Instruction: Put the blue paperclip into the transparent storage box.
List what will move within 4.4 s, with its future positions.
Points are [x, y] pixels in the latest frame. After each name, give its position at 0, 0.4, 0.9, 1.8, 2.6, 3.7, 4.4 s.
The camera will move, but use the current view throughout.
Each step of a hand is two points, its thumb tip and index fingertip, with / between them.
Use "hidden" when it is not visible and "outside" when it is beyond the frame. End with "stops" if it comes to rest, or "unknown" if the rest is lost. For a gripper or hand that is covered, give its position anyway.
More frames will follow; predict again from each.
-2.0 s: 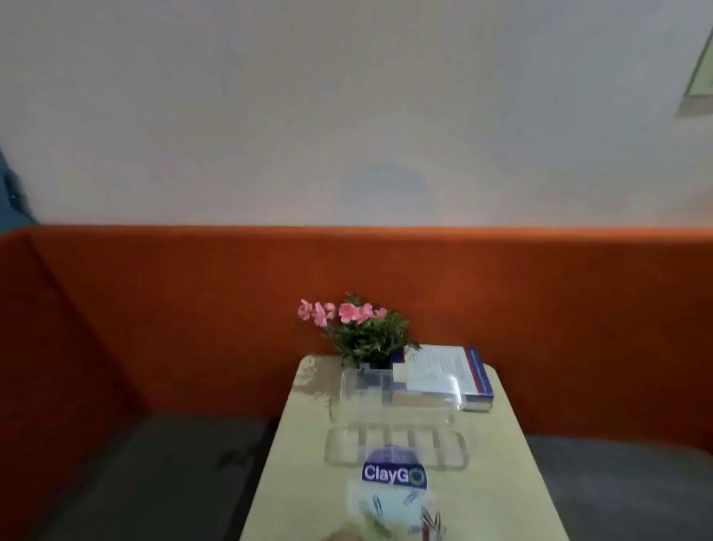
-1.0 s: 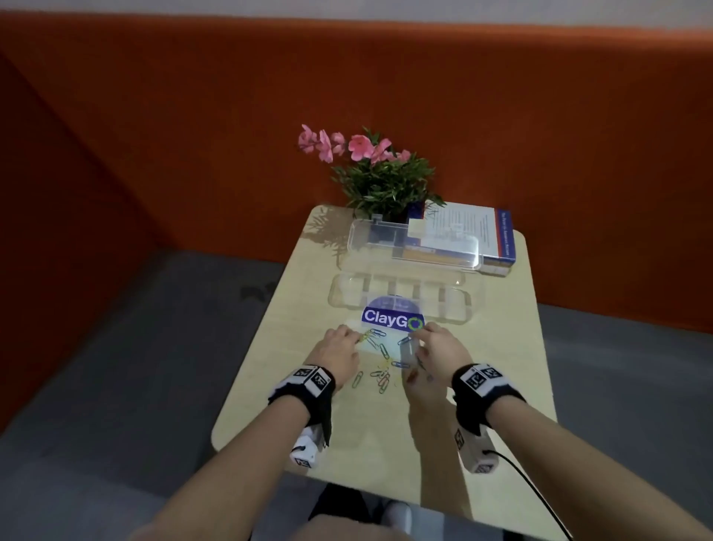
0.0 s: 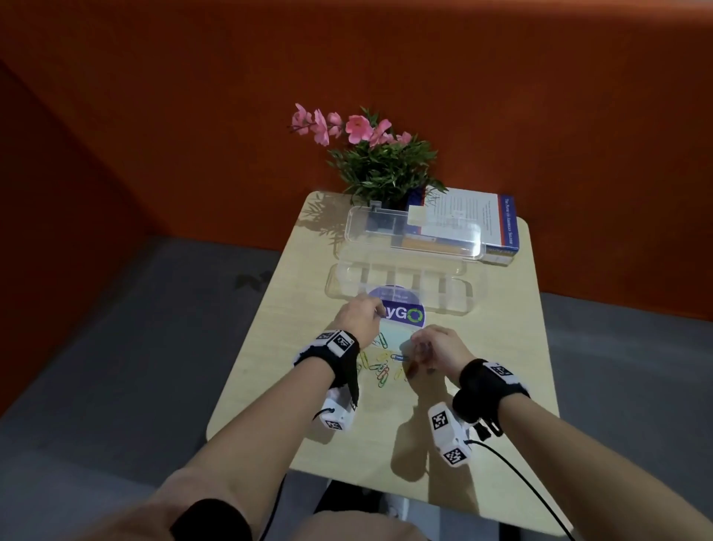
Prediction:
blue paperclips: hidden hidden [422, 347] [462, 363] hidden [451, 354] [439, 348]
left hand: [375, 313]/[382, 315] [344, 324]/[357, 327] [407, 374]/[401, 373] [400, 370]/[397, 368] [402, 371]/[402, 360] [383, 318]/[378, 332] [355, 239]/[357, 248]
right hand: [416, 338]/[414, 343] [406, 354]/[397, 352] [419, 349]/[427, 350] [452, 353]/[458, 360] [424, 372]/[427, 371] [443, 337]/[450, 345] [426, 337]/[417, 336]

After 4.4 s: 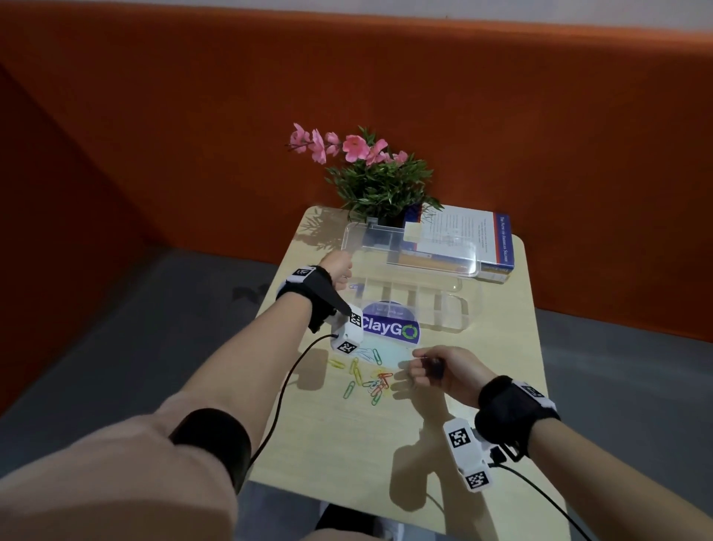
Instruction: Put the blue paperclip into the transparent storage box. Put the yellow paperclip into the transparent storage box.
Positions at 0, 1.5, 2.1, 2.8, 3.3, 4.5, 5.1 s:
blue paperclips: [348, 276] [348, 291] stops
blue paperclips: [433, 366] [350, 292] stops
white paperclips: hidden hidden hidden hidden hidden [459, 382] [446, 363]
left hand: [351, 255]/[352, 264] [345, 351]/[349, 348] [345, 359]/[351, 355] [372, 359]/[368, 370] [380, 379]/[375, 375] [352, 342]/[366, 344] [374, 255]/[376, 266]
right hand: [419, 354]/[411, 354] [374, 353]/[368, 354] [388, 353]/[391, 352] [417, 377]/[413, 379] [421, 391]/[422, 388] [461, 372]/[456, 369] [446, 352]/[433, 347]

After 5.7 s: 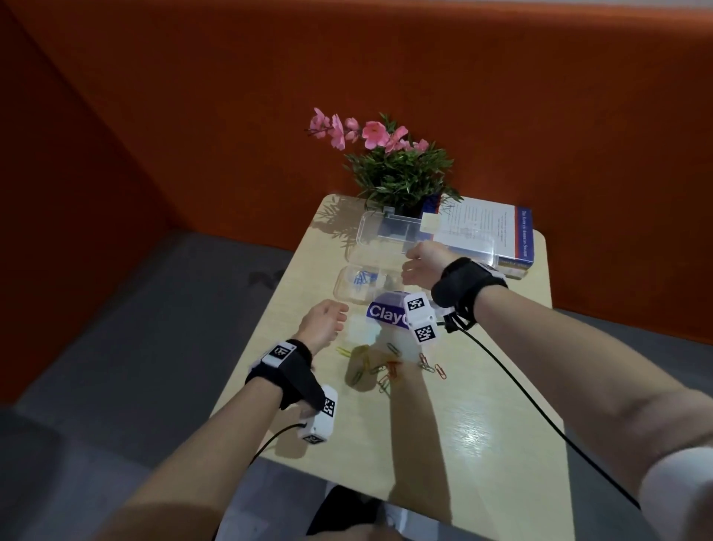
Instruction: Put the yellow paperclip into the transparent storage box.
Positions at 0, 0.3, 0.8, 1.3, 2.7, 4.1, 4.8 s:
white paperclips: [407, 305] [385, 284] stops
yellow paperclips: [350, 352] [350, 352] [350, 352] [357, 357] [356, 355] [375, 338] [421, 283]
left hand: [340, 304]/[350, 312] [345, 327]/[356, 326] [351, 344]/[356, 340] [340, 351]/[347, 348] [352, 346]/[359, 337] [368, 340]/[376, 334] [414, 282]/[416, 280]
right hand: [406, 256]/[405, 260] [416, 292]/[406, 293] [390, 338]/[390, 340] [400, 358]/[397, 356] [398, 361]/[406, 376] [435, 356]/[422, 341] [469, 355]/[456, 348]

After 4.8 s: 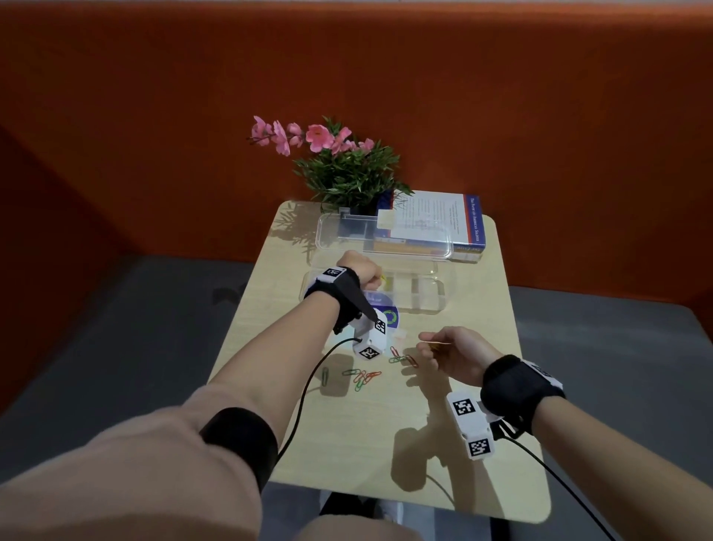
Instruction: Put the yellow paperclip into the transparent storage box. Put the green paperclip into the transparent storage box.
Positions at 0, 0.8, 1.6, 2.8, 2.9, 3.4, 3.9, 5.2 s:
green paperclips: [397, 359] [397, 359] hidden hidden hidden hidden hidden [430, 353]
left hand: [376, 278]/[377, 276] [316, 338]/[325, 337] [362, 349]/[365, 342] [323, 377]/[318, 367] [323, 377]/[319, 369] [319, 368]/[327, 365] [352, 381]/[357, 375] [357, 377]/[357, 372]
right hand: [435, 341]/[422, 337] [390, 254]/[381, 261] [403, 357]/[400, 351] [359, 367]/[353, 361] [358, 369]/[353, 361] [365, 359]/[361, 356] [388, 349]/[391, 340] [425, 347]/[424, 342]

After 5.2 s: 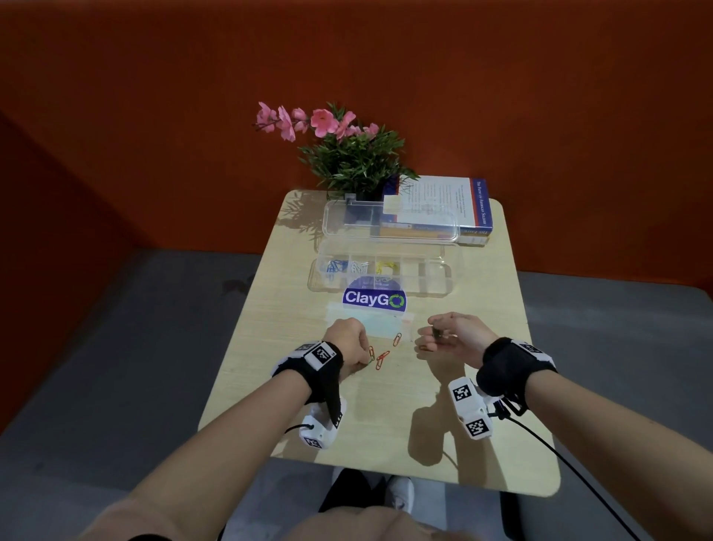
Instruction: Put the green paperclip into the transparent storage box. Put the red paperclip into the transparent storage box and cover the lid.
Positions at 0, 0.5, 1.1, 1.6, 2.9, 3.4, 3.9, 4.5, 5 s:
green paperclips: hidden hidden [413, 256] [412, 271] stops
green paperclips: [438, 334] [428, 333] [456, 310] [431, 267] [414, 271] stops
red paperclips: [381, 358] [381, 358] [381, 358] [381, 358] [369, 349] [361, 328] [432, 264] [439, 268] [439, 268]
red paperclips: hidden hidden [427, 347] [427, 347] hidden [401, 339] [471, 330] [449, 266] [442, 268]
left hand: [367, 359]/[366, 354] [361, 368]/[364, 360] [415, 266]/[411, 261] [389, 256]/[399, 255] [367, 353]/[369, 350] [358, 338]/[364, 337] [436, 272]/[435, 266] [392, 251]/[400, 252] [339, 233]/[317, 224]
right hand: [433, 328]/[432, 323] [424, 329]/[420, 325] [451, 303]/[444, 300] [431, 265]/[429, 263] [401, 339]/[395, 333] [409, 345]/[405, 343] [469, 331]/[464, 325] [452, 262]/[446, 254] [450, 216]/[456, 229]

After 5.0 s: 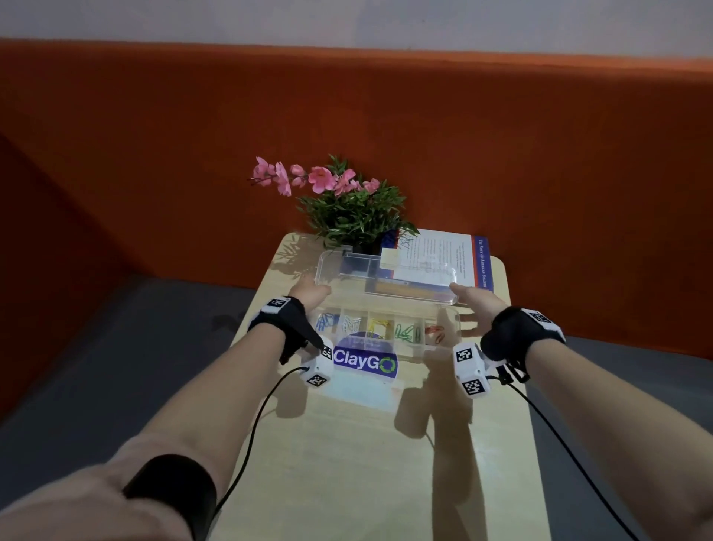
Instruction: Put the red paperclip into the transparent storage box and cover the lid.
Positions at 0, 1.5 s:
transparent storage box lid: [387, 277] [378, 325]
left hand: [331, 289]/[309, 275] [314, 337]/[326, 304]
right hand: [448, 282]/[454, 292] [425, 356]/[428, 326]

